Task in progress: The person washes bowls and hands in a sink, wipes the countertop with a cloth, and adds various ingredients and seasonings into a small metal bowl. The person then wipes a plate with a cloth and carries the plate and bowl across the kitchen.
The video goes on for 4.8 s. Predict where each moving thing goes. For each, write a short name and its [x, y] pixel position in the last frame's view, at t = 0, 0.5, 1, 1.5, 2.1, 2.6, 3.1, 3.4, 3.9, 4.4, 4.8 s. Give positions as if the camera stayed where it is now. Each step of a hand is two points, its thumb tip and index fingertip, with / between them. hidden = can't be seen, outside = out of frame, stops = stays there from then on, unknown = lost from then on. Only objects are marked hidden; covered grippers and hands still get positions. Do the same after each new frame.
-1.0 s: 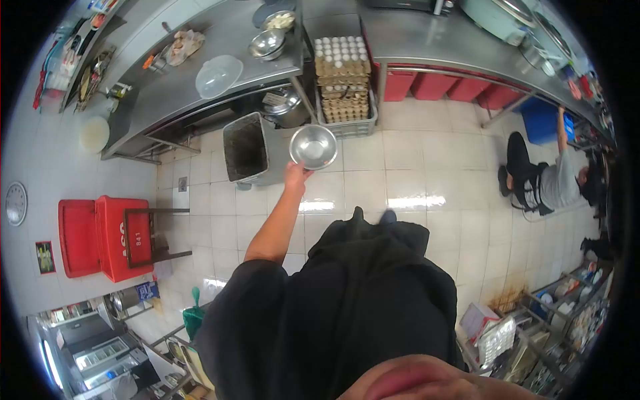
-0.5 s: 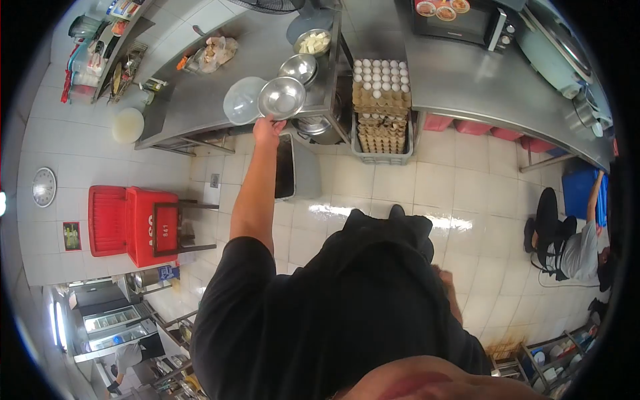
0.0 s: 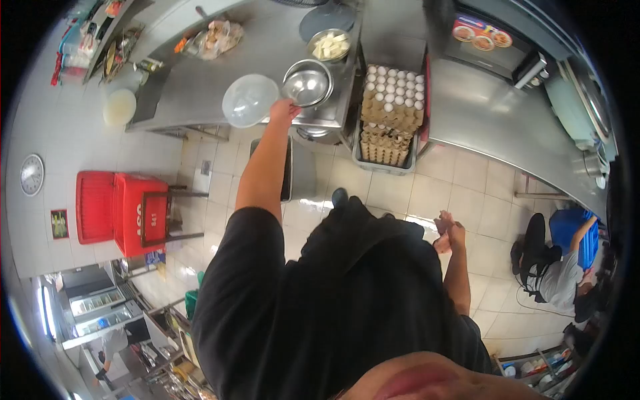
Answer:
small steel bowl: [305, 87] [304, 82] [294, 79] [219, 66] [204, 95] [205, 93] [205, 93] [205, 93] [205, 93] [205, 93] hidden
larger steel bowl: [309, 80] [309, 80] [298, 79] [223, 63] [208, 93] [207, 93] [207, 93] [207, 93] [207, 93] hidden hidden
pink cleaning cloth: [443, 231] [412, 174] [360, 104] [328, 88] [292, 74] [313, 109] [390, 189] [328, 95] [324, 114] [379, 291] [366, 325]
left hand: [291, 99]/[292, 98] [290, 95]/[289, 96] [279, 90]/[278, 90] [212, 81]/[213, 81] [204, 107]/[206, 107] [195, 109]/[203, 109] [241, 167]/[245, 171] [270, 153]/[271, 157] [275, 173]/[274, 174] [297, 175]/[298, 175] [377, 204]/[377, 200]
right hand: [448, 215]/[444, 219] [406, 219]/[403, 230] [371, 88]/[377, 86] [324, 95]/[319, 84] [290, 81]/[282, 75] [311, 105]/[312, 110] [387, 179]/[391, 181] [321, 96]/[328, 91] [315, 115]/[320, 123] [374, 280]/[374, 284] [368, 326]/[370, 324]

